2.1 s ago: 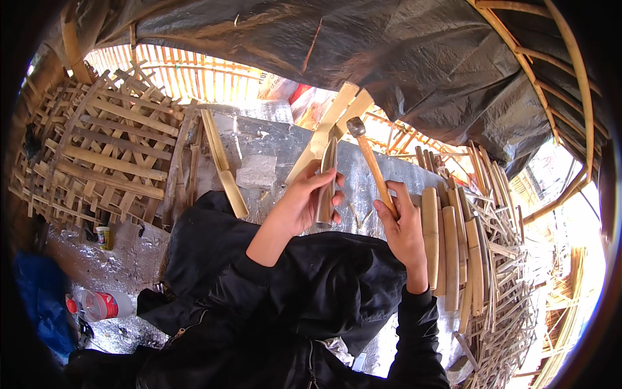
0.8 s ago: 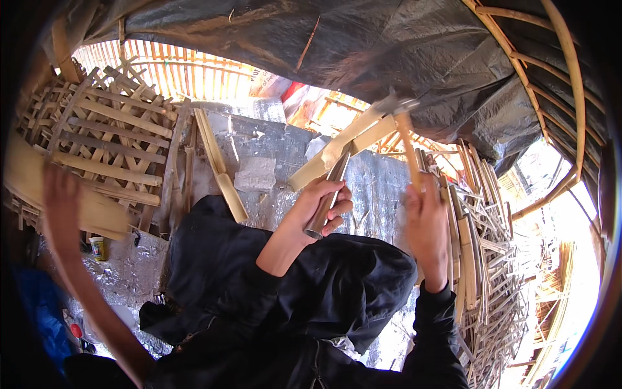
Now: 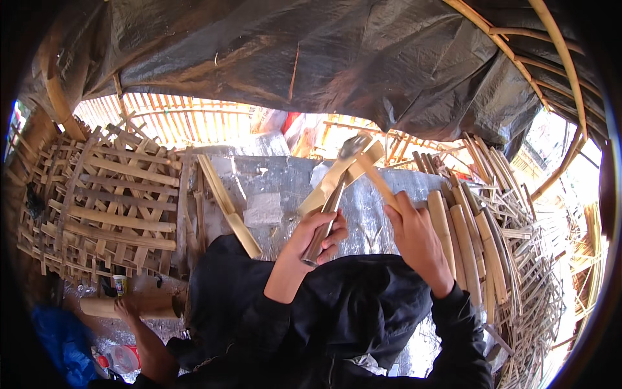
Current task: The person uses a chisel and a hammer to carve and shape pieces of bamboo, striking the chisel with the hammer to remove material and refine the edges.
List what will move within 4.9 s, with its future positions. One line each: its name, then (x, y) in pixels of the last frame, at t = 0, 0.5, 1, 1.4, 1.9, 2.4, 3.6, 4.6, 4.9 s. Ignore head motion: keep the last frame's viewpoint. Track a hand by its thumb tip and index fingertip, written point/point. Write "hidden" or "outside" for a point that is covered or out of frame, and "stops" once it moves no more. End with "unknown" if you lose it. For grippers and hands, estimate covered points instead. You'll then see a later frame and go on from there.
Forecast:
wooden-handled hammer: (374, 175) (407, 158) (411, 167) (430, 161) (355, 192) (358, 203) (424, 164) (380, 182) (370, 191)
metal-handled chisel blade: (326, 218) (316, 220) (312, 216) (316, 218) (317, 219) (322, 228) (337, 224) (332, 221) (336, 224)
partly split bamboo piece: (338, 175) (338, 171) (333, 168) (337, 173) (339, 176) (352, 179) (350, 175) (348, 172) (355, 175)
left hand: (336, 212)/(345, 217) (324, 209)/(337, 213) (320, 206)/(332, 212) (319, 208)/(330, 214) (328, 212)/(337, 217) (331, 215)/(343, 221) (342, 210)/(352, 216) (338, 210)/(347, 216) (345, 214)/(347, 222)
right hand: (391, 211)/(401, 209) (404, 203)/(414, 202) (385, 215)/(395, 214) (387, 210)/(398, 206) (372, 225)/(380, 219) (379, 229)/(388, 224) (403, 208)/(411, 207) (397, 210)/(404, 208) (387, 222)/(394, 214)

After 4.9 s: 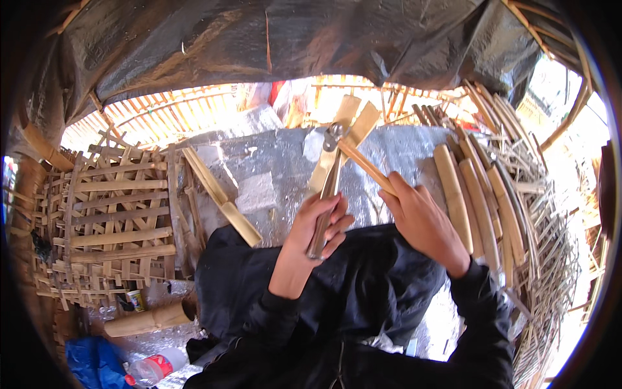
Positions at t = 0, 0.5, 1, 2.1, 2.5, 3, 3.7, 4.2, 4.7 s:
wooden-handled hammer: (362, 160) (430, 127) (365, 167) (381, 146) (373, 150) (380, 136) (398, 128) (424, 168) (366, 167)
metal-handled chisel blade: (326, 206) (318, 204) (319, 203) (323, 201) (319, 201) (316, 203) (312, 203) (311, 204) (319, 202)
left hand: (334, 193)/(339, 201) (327, 190)/(334, 194) (329, 189)/(337, 194) (332, 190)/(340, 195) (328, 190)/(331, 196) (326, 188)/(334, 194) (320, 191)/(332, 194) stops
right hand: (386, 196)/(395, 185) (411, 179)/(420, 174) (387, 205)/(395, 198) (404, 189)/(410, 179) (396, 186)/(407, 183) (400, 176)/(412, 175) (397, 183)/(412, 179) (392, 185)/(399, 177) (384, 196)/(394, 192)

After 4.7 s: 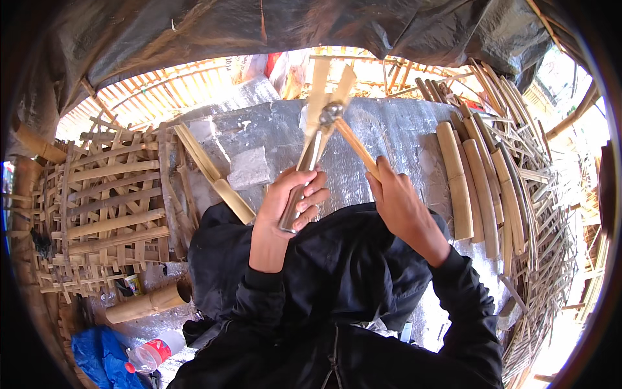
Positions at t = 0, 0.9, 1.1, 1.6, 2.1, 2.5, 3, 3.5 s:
wooden-handled hammer: (353, 141) (344, 134) (393, 111) (353, 143) (351, 142) (355, 141) (390, 101) (417, 108)
partly split bamboo piece: (324, 112) (316, 115) (308, 112) (329, 116) (317, 115) (327, 119) (317, 116) (313, 113)
right hand: (373, 173)/(385, 168) (365, 172)/(377, 165) (370, 163)/(382, 159) (372, 174)/(382, 170) (373, 176)/(383, 173) (373, 177)/(384, 173) (393, 156)/(403, 153) (377, 167)/(387, 164)

